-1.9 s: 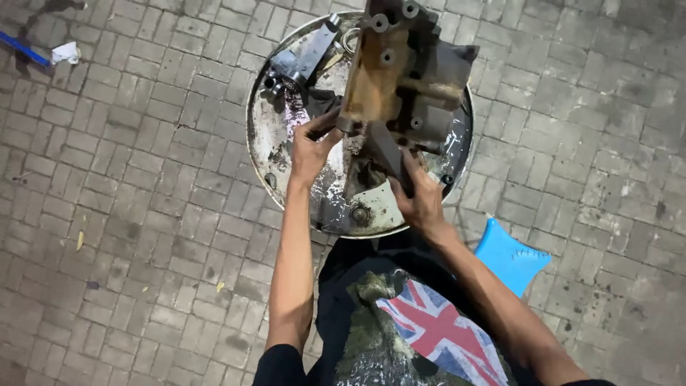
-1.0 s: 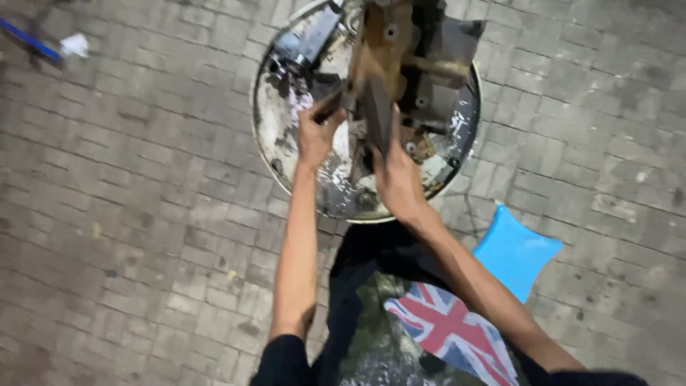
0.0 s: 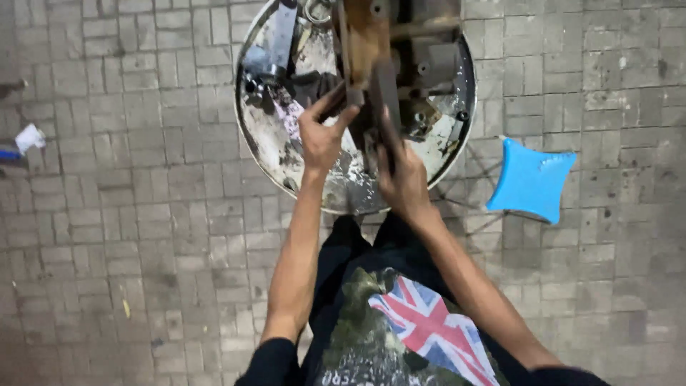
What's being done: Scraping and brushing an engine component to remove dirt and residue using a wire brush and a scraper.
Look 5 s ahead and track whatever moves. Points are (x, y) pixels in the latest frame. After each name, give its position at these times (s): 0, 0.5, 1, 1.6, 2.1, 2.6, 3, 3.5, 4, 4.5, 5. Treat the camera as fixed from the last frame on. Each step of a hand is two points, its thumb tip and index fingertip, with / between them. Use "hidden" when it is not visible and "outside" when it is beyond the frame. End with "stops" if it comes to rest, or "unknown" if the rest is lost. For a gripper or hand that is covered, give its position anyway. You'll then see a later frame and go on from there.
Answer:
wire brush with dark handle: (387, 110) (377, 95) (384, 135) (377, 122) (367, 85) (384, 136) (424, 155) (384, 122) (373, 81) (383, 125) (392, 44)
right hand: (377, 148)/(379, 112) (369, 135)/(368, 98) (376, 171)/(375, 132) (367, 158)/(368, 115) (365, 133)/(357, 86) (378, 178)/(381, 132) (420, 185)/(436, 155) (377, 153)/(384, 117) (368, 120)/(370, 75) (375, 160)/(383, 117) (384, 90)/(406, 38)

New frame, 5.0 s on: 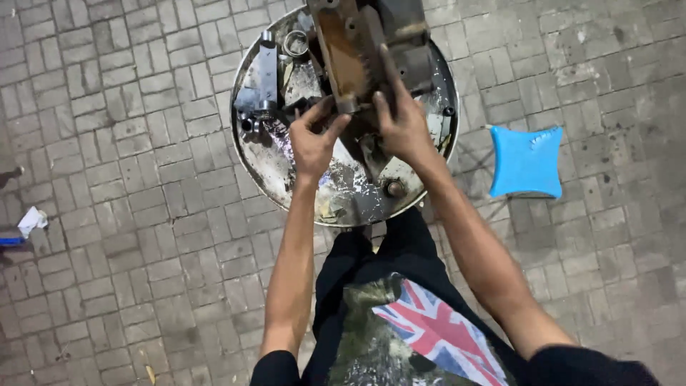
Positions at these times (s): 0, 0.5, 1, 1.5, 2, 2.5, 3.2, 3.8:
wire brush with dark handle: (377, 56) (380, 127) (362, 68) (372, 81) (365, 63) (378, 63) (387, 59) (359, 52)
left hand: (348, 117)/(337, 98) (355, 124)/(339, 104) (358, 126)/(339, 106) (355, 122)/(336, 102) (362, 104)/(337, 101) (369, 98)/(329, 97) (375, 93)/(337, 91) (363, 106)/(336, 101)
right hand: (377, 98)/(390, 48) (378, 162)/(377, 118) (367, 107)/(363, 81) (390, 120)/(370, 73) (399, 99)/(354, 65) (416, 84)/(372, 66) (432, 79)/(384, 63) (388, 88)/(352, 50)

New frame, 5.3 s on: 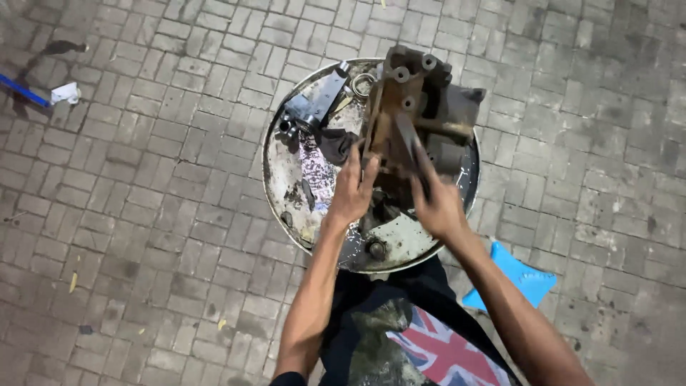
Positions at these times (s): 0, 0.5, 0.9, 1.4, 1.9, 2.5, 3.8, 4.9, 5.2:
wire brush with dark handle: (413, 152) (401, 113) (399, 117) (402, 176) (409, 142) (422, 176) (390, 121) (456, 203) (423, 142)
left hand: (381, 164)/(367, 138) (377, 165)/(359, 143) (368, 162)/(367, 143) (368, 164)/(360, 144) (371, 168)/(367, 143) (370, 166)/(366, 134) (368, 168)/(367, 138) (391, 125)/(371, 116) (370, 119)/(362, 103)
right hand: (413, 182)/(415, 144) (406, 146)/(405, 105) (402, 153)/(404, 107) (404, 209)/(399, 169) (406, 176)/(408, 134) (430, 206)/(423, 166) (392, 157)/(387, 116) (458, 236)/(470, 207) (421, 161)/(437, 129)

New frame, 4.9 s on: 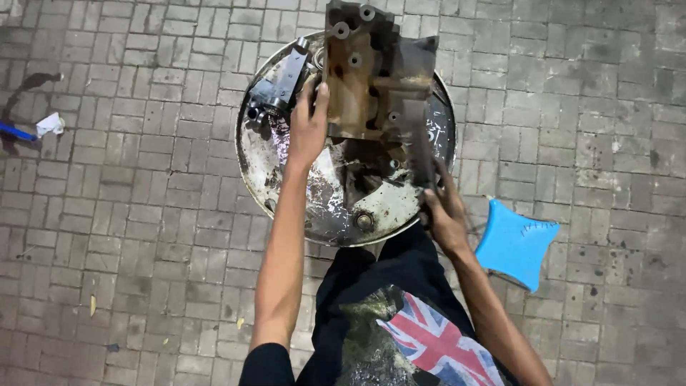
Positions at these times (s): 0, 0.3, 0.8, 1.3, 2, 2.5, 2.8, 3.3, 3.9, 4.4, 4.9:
wire brush with dark handle: (424, 159) (373, 99) (379, 64) (365, 100) (355, 89) (362, 77) (368, 71) (348, 96) (359, 97) (364, 83) (369, 93)
left hand: (333, 84)/(321, 83) (319, 86)/(314, 73) (314, 86)/(312, 70) (320, 85)/(316, 73) (320, 87)/(316, 68) (318, 87)/(317, 67) (316, 85)/(318, 65) (321, 87)/(319, 68) (318, 87)/(316, 69) (319, 87)/(313, 72) (316, 87)/(314, 66)
right hand: (431, 191)/(439, 160) (375, 119)/(385, 83) (377, 89)/(391, 57) (359, 120)/(378, 80) (336, 115)/(357, 73) (347, 104)/(382, 60) (357, 91)/(387, 56) (343, 106)/(376, 66) (339, 97)/(363, 53) (343, 99)/(368, 65) (355, 114)/(389, 82)

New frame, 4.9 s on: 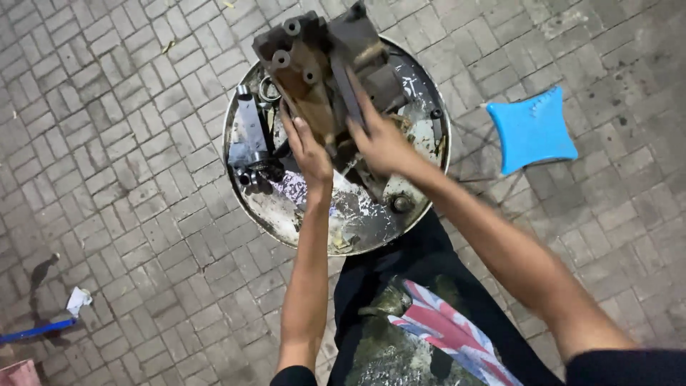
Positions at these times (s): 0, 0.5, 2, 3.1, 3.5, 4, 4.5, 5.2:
wire brush with dark handle: (347, 92) (365, 124) (349, 85) (346, 61) (353, 116) (391, 90) (415, 106) (388, 125)
left hand: (297, 120)/(279, 102) (295, 121)/(277, 107) (294, 119)/(277, 105) (297, 109)/(275, 108) (295, 102)/(274, 106) (289, 102)/(268, 112) (302, 93)/(282, 110) (289, 85)/(273, 105)
right hand: (348, 120)/(358, 71) (362, 138)/(368, 94) (346, 103)/(347, 56) (330, 83)/(318, 55) (368, 122)/(346, 93) (420, 123)/(401, 92) (447, 140)/(429, 111) (401, 153)/(386, 109)

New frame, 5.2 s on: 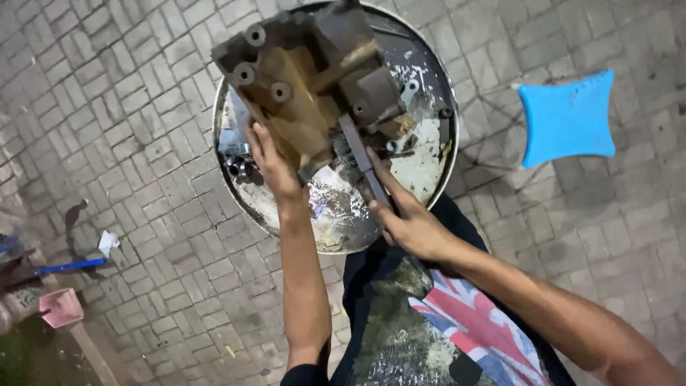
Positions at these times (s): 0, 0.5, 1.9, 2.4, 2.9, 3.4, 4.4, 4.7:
wire brush with dark handle: (362, 163) (340, 126) (345, 101) (353, 130) (325, 77) (324, 105) (339, 145) (321, 128)
right hand: (372, 199)/(365, 141) (339, 162)/(339, 108) (356, 179)/(343, 105) (332, 147)/(319, 67) (325, 139)/(321, 57) (334, 174)/(326, 83) (360, 209)/(344, 137) (341, 197)/(327, 109)

